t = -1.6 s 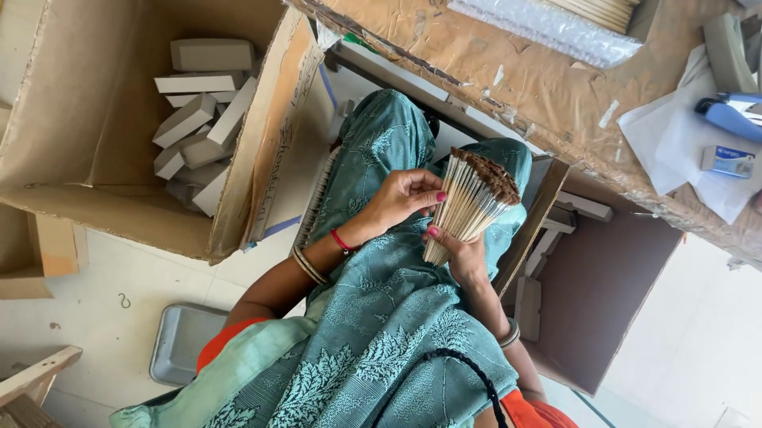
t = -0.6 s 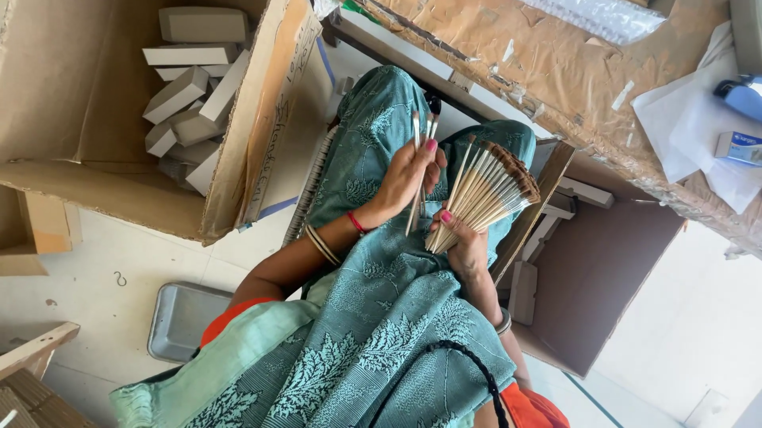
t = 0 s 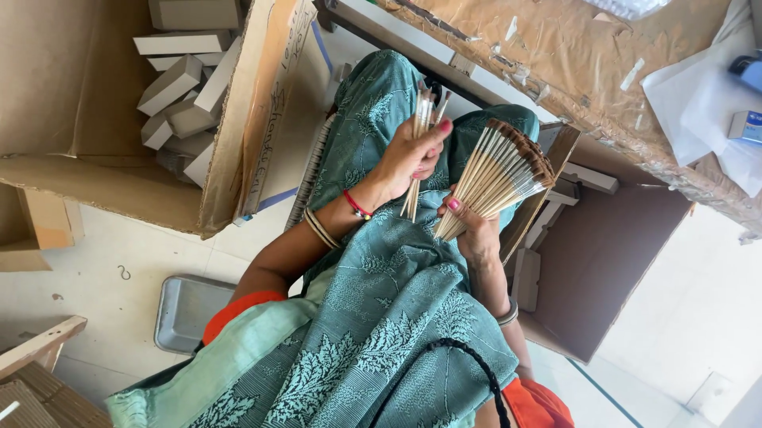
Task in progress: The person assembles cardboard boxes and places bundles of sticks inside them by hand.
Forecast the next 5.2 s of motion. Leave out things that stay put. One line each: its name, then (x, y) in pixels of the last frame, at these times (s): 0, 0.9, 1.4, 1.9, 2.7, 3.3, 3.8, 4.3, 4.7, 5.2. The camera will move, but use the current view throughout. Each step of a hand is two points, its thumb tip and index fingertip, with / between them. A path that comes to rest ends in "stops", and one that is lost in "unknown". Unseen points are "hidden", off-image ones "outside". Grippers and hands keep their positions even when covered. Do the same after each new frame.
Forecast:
bundle of wooden paintbrushes: (494, 177) (496, 190) (496, 190) (494, 189) (491, 189) (488, 188) (490, 191) (486, 191) (493, 195) (494, 192)
bundle of wooden paintbrushes: (420, 152) (443, 180) (451, 158) (425, 162) (434, 167) (420, 160) (414, 158) (417, 160) (430, 159) (437, 165)
left hand: (447, 129)/(452, 135) (451, 149)/(458, 137) (462, 154)/(467, 138) (449, 146)/(451, 147) (458, 157)/(455, 165) (447, 142)/(442, 154) (441, 142)/(436, 155) (447, 148)/(441, 157) (467, 165)/(460, 140) (471, 168)/(465, 160)
right hand: (453, 200)/(456, 186) (453, 207)/(457, 193) (453, 206)/(459, 192) (448, 207)/(449, 198) (449, 206)/(451, 196) (447, 207)/(448, 196) (447, 207)/(447, 197) (446, 208)/(444, 200) (448, 209)/(455, 190) (450, 210)/(460, 191)

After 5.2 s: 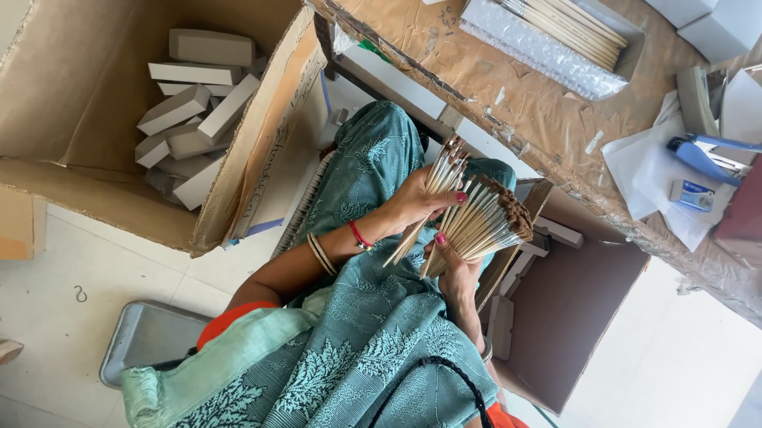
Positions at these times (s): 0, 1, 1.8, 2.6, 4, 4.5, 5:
bundle of wooden paintbrushes: (481, 225) (483, 224) (475, 225) (475, 224) (485, 223) (505, 231) (493, 226)
bundle of wooden paintbrushes: (431, 196) (424, 193) (427, 204) (419, 202) (408, 202) (405, 199) (396, 191)
left hand: (462, 201)/(456, 194) (455, 190)/(447, 184) (461, 200)/(459, 182) (454, 196)/(454, 180) (436, 208)/(432, 193) (429, 201)/(425, 193) (420, 187)/(416, 181)
right hand: (441, 239)/(449, 222) (443, 235)/(445, 225) (438, 240)/(445, 223) (437, 237)/(436, 227) (445, 235)/(443, 227) (462, 236)/(470, 219) (466, 228)/(460, 220)

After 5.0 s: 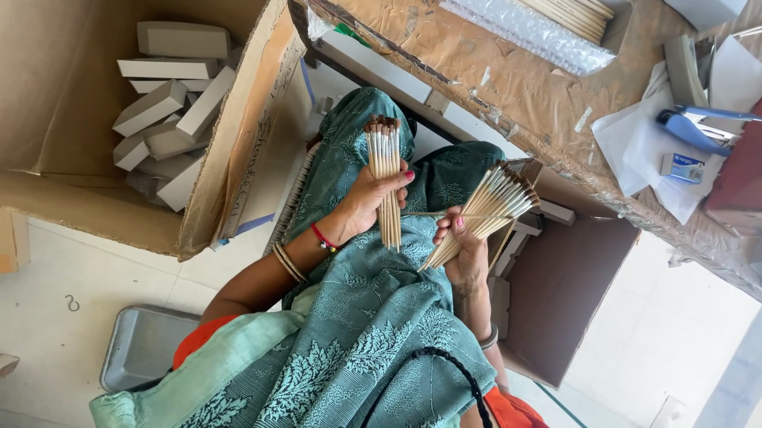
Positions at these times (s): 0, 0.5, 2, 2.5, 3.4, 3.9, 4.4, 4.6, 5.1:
bundle of wooden paintbrushes: (486, 214) (460, 215) (481, 215) outside outside stops
bundle of wooden paintbrushes: (386, 181) (396, 181) (396, 183) (336, 149) outside outside outside (583, 144) (608, 189)
white tissue paper sheet: hidden hidden hidden hidden (628, 142) (628, 142) (625, 128) (648, 110) (656, 64)
left hand: (410, 176)/(407, 170) (425, 189)/(421, 178) (421, 183)/(421, 166) (370, 148)/(363, 132) outside outside outside (537, 124)/(555, 119) (587, 151)/(573, 158)
right hand: (458, 217)/(452, 209) (424, 234)/(421, 221) (444, 231)/(441, 219) outside (530, 78)/(537, 56) (695, 298)/(673, 300) (619, 137)/(619, 141) (665, 118)/(657, 128) (671, 46)/(659, 53)

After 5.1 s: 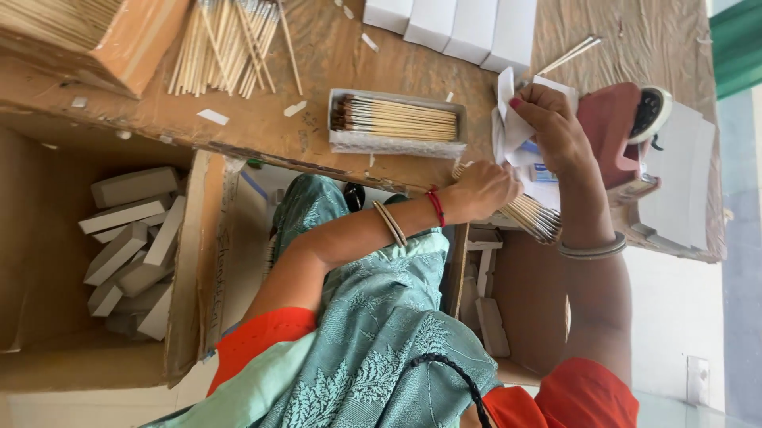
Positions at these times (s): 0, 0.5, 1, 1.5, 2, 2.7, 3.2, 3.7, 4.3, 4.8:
bundle of wooden paintbrushes: (522, 209) (439, 153) (418, 40) (435, 103) (415, 118) (402, 120) stops
white tissue paper sheet: (512, 113) (447, 101) (454, 104) (440, 130) hidden hidden hidden hidden hidden hidden
white tissue paper sheet: hidden (564, 153) (564, 153) (564, 153) (564, 153) (564, 153) (518, 151) (573, 141) (483, 155) (448, 153)
left hand: (499, 180)/(492, 188) (409, 149)/(416, 140) (412, 71)/(422, 58) (426, 130)/(413, 95) (406, 134)/(405, 96) (456, 147)/(459, 130) (466, 202)/(467, 190) (522, 196)/(544, 167) (480, 150)/(480, 104) (459, 122)/(448, 120)
right hand: (515, 100)/(510, 106) (390, 98)/(395, 106) (405, 99)/(399, 107) (469, 125)/(477, 117) (396, 161)/(430, 101) (540, 312)/(542, 313) (521, 169)/(522, 173) (627, 124)/(637, 133) (509, 122)/(506, 129) (475, 129)/(494, 111)

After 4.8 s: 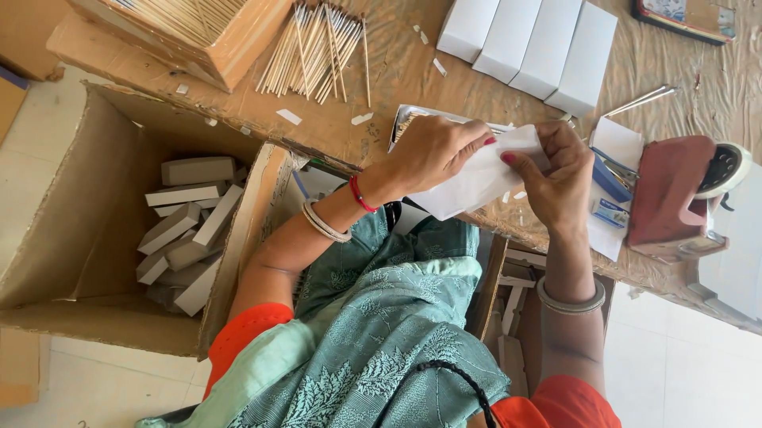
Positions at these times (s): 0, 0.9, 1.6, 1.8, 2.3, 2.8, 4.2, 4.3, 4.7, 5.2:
open white cardboard box: (446, 143) (446, 143) (446, 143) (446, 143) (446, 143) (446, 143) (457, 149) (457, 147) (472, 175) (448, 158)
bubble wrap sheet: (446, 156) (446, 156) (446, 156) (446, 156) (446, 156) (446, 156) (455, 169) (455, 165) (468, 211) (446, 190)
white tissue paper sheet: (476, 174) (488, 148) (484, 129) (490, 127) (479, 114) (458, 136) (456, 143) (455, 141) (467, 175) (449, 152)
left hand: (490, 145)/(479, 144) (490, 106)/(488, 102) (442, 94)/(432, 76) (432, 87)/(423, 87) (427, 78)/(443, 76) (402, 96)/(396, 78) (399, 170)/(422, 121) (392, 163)/(423, 118) (396, 194)/(423, 144) (394, 178)/(419, 149)
right hand: (505, 154)/(525, 139) (515, 133)/(524, 128) (572, 144)/(550, 142) (576, 138)/(559, 128) (549, 116)/(551, 110) (516, 131)/(510, 125) (510, 204)/(503, 144) (510, 195)/(502, 139) (537, 227)/(524, 170) (503, 203)/(500, 175)

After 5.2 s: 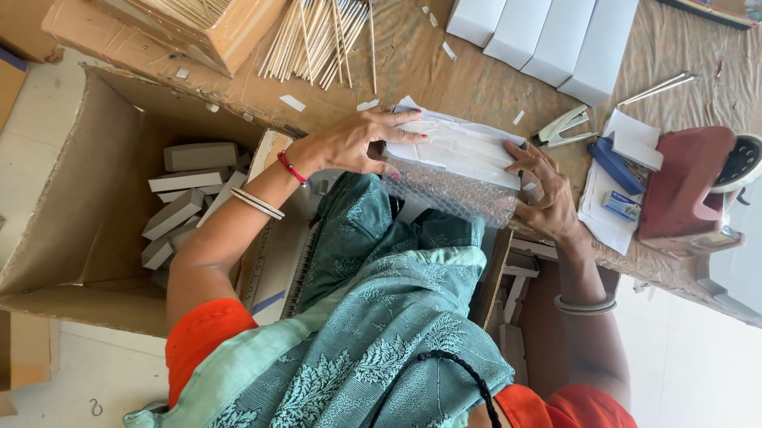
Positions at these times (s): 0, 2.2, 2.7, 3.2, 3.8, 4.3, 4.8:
open white cardboard box: (452, 157) hidden hidden hidden (535, 148) (531, 152) (517, 130)
white cardboard box lid: hidden hidden hidden (559, 324) (497, 133) (491, 140) (496, 127)
right hand: (511, 198)/(508, 169) (526, 334)/(523, 336) (507, 328)/(507, 338) (560, 335)/(540, 322) (562, 95)/(564, 122) (532, 193)/(556, 129) (518, 174)/(533, 130)

